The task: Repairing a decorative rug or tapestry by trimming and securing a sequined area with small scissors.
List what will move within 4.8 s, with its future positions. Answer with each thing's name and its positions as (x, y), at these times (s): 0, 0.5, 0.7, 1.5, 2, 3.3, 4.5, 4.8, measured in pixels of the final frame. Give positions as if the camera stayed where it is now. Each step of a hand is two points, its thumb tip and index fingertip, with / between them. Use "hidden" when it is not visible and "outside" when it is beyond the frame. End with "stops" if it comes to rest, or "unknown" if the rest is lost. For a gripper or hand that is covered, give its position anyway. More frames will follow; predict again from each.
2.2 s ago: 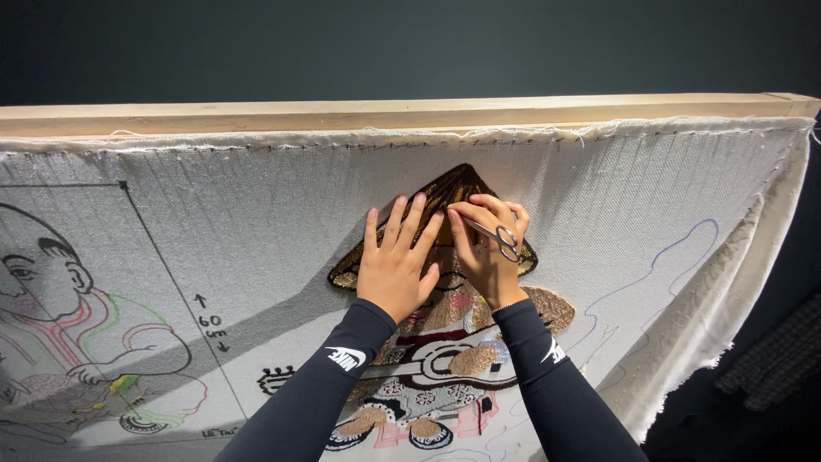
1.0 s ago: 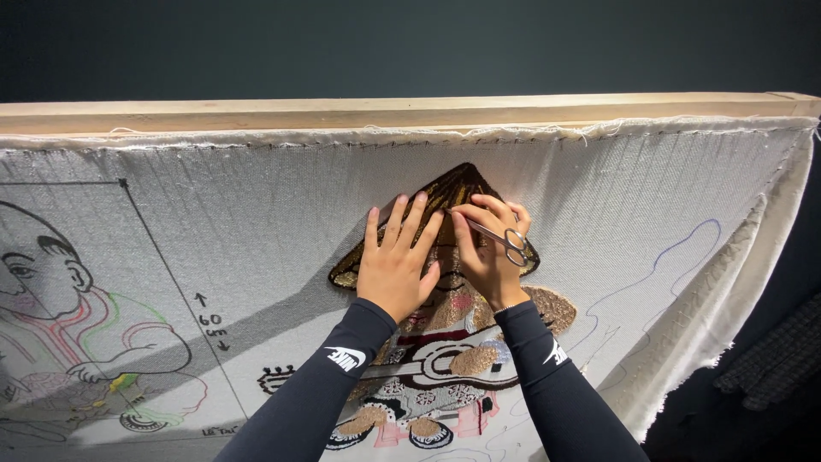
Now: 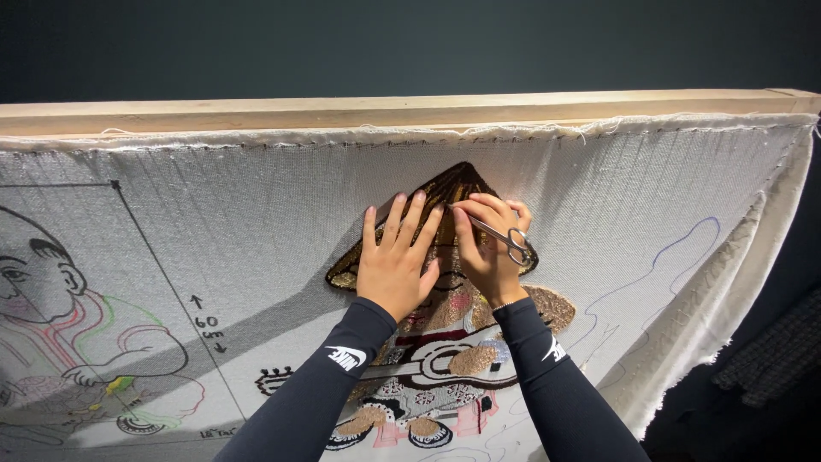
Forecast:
small metal scissors: (494, 232) (490, 231) (500, 237) (487, 252) (487, 252) (484, 251) (476, 266) (475, 258)
left hand: (436, 260)/(437, 207) (436, 256)/(432, 201) (433, 252)/(421, 196) (433, 255)/(424, 200) (427, 276)/(427, 223) (422, 287)/(423, 242) (418, 285)/(420, 235) (418, 292)/(423, 235)
right hand: (459, 212)/(458, 207) (456, 211)/(456, 206) (466, 218)/(464, 213) (452, 231)/(452, 224) (450, 230)/(449, 223) (448, 231)/(449, 226) (440, 243)/(438, 234) (439, 236)/(438, 228)

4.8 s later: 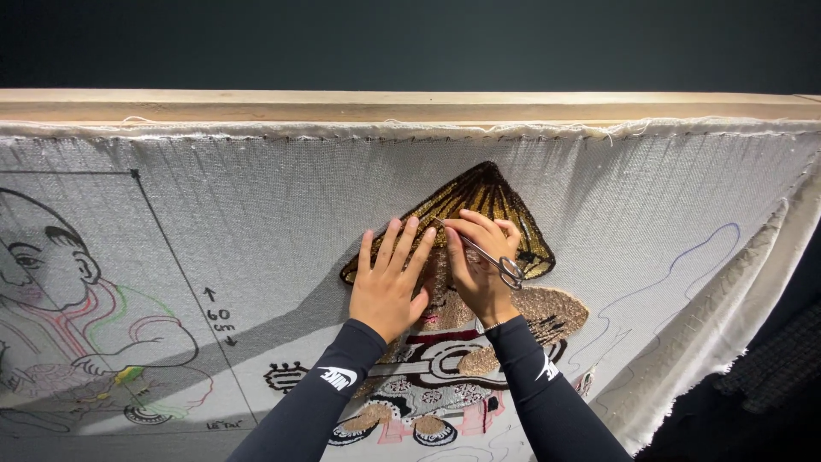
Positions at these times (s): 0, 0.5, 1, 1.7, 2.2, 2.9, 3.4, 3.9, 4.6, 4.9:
small metal scissors: (485, 254) (480, 245) (469, 244) stops
right hand: (449, 232)/(448, 223) (445, 224)/(445, 217) (436, 222)/(437, 215) stops

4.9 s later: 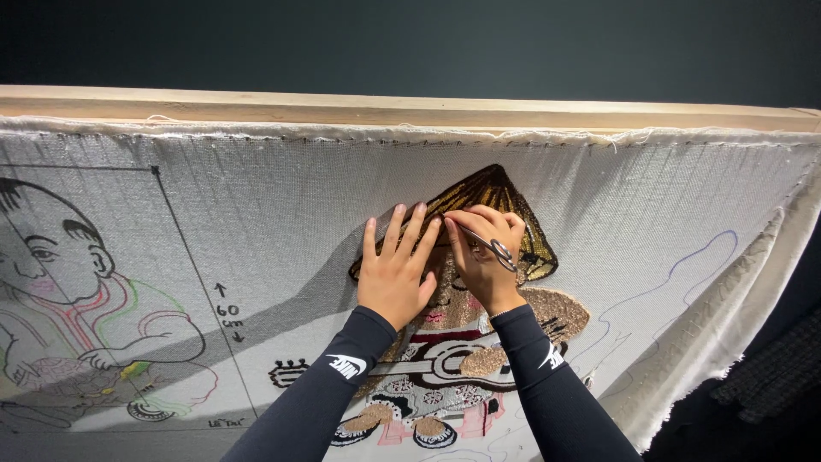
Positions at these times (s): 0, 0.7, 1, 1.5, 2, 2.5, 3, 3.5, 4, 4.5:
small metal scissors: (484, 241) (489, 242) (488, 243) (479, 243) (485, 244) (489, 245) (479, 239) (509, 259) (499, 257) (488, 259)
left hand: (430, 273)/(435, 218) (430, 277)/(436, 219) (430, 276)/(434, 219) (430, 277)/(433, 221) (430, 278)/(434, 220) (429, 279)/(434, 220) (420, 284)/(427, 230) (405, 295)/(403, 245) (415, 283)/(408, 229) (423, 278)/(424, 220)
right hand: (448, 221)/(449, 215) (453, 224)/(452, 216) (452, 224)/(451, 216) (445, 221)/(447, 215) (450, 224)/(450, 218) (452, 226)/(451, 218) (444, 223)/(445, 215) (470, 249)/(464, 238) (460, 242)/(457, 225) (448, 239)/(448, 224)

